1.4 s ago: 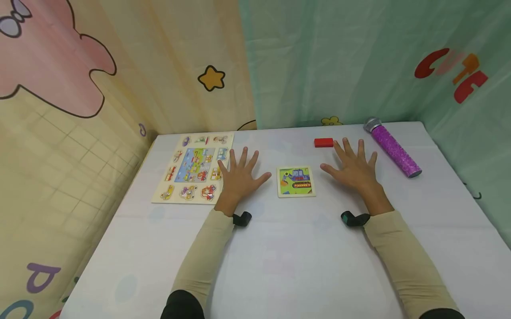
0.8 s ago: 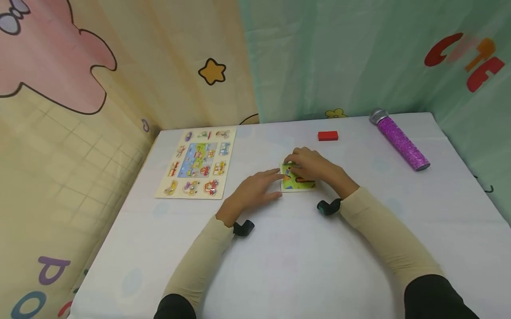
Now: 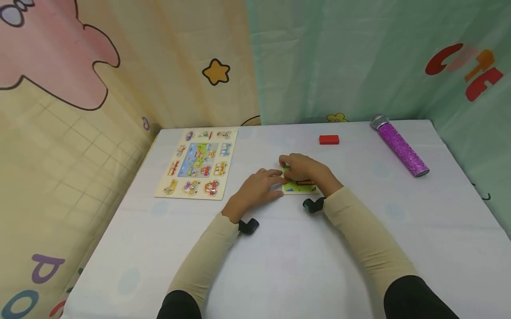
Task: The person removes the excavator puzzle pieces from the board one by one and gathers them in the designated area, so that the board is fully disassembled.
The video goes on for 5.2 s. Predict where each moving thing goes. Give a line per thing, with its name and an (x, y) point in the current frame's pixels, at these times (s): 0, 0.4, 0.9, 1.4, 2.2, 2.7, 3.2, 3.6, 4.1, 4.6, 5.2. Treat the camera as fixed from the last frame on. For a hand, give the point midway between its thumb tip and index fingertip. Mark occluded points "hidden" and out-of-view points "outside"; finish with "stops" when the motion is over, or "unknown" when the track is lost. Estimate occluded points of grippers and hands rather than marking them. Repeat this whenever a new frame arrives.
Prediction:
green corner puzzle piece with excavator arm: (287, 169) hidden hidden hidden (287, 172) (286, 169) (288, 170) (319, 162) (339, 165) stops
right hand: (282, 172) (282, 172) (283, 170) (282, 170) (284, 166) (285, 165) (288, 165) (323, 157) (342, 161) (341, 161) (321, 161)

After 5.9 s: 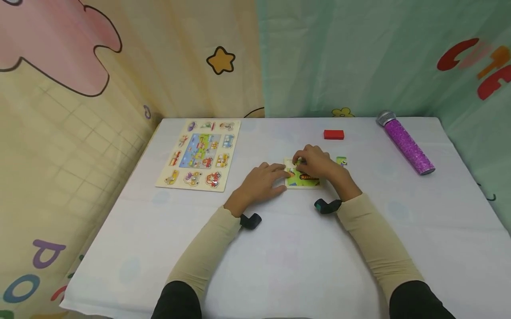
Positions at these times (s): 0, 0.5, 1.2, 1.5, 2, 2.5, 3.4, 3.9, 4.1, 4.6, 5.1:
green and blue edge puzzle piece with cab top: (300, 162) (301, 162) (302, 162) (301, 149) (358, 152) (358, 160) stops
right hand: (294, 166) (294, 166) (298, 164) (303, 152) (361, 154) (363, 162) (342, 154) (307, 166) stops

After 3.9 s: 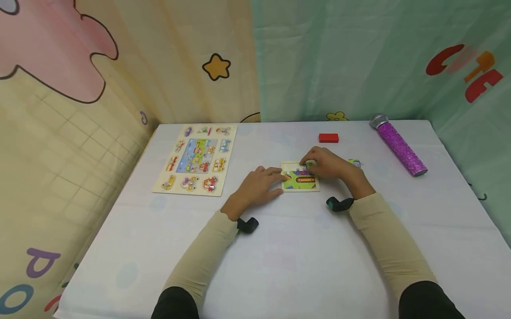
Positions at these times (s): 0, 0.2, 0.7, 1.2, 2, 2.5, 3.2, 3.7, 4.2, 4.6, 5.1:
green corner puzzle piece with blue patch: (310, 164) (310, 163) (308, 162) (308, 164) (310, 166) (346, 161) (373, 162) stops
right hand: (303, 168) (303, 168) (304, 166) (305, 166) (307, 162) (342, 151) (373, 155) (371, 156) (371, 165) (367, 157) (294, 171)

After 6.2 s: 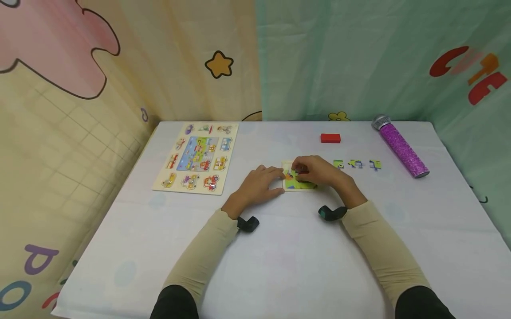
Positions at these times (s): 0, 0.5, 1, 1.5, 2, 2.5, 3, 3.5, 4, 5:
green puzzle piece with orange excavator bucket: (291, 175) (291, 176) (295, 171) (330, 162) (341, 177) (341, 176) (340, 176) (341, 174) hidden hidden
right hand: (293, 175) (294, 175) (299, 168) (333, 163) (346, 178) (347, 179) (346, 178) (346, 173) (306, 170) (299, 172)

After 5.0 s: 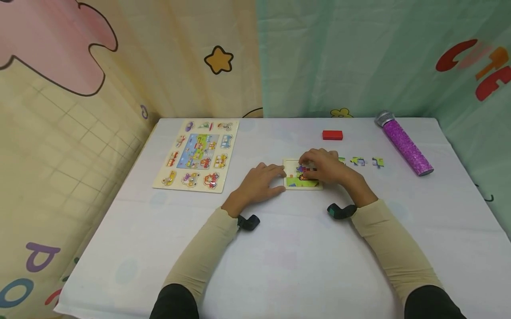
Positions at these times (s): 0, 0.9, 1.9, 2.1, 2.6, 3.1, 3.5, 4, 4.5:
purple and red center puzzle piece: (303, 173) (303, 171) (364, 171) (364, 174) stops
right hand: (300, 171) (303, 166) (368, 168) (368, 172) (365, 173) (365, 174) (365, 172) (358, 163) (310, 171)

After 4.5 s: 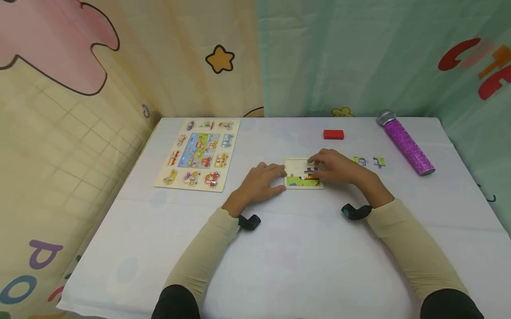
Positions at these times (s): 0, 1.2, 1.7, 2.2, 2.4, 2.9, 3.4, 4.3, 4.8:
purple and red edge puzzle piece with tracks: (311, 172) (312, 172) (349, 158) (381, 177) stops
right hand: (310, 170) (311, 169) (354, 154) (387, 172) (385, 171) (386, 172) (385, 172) (306, 172) (296, 180)

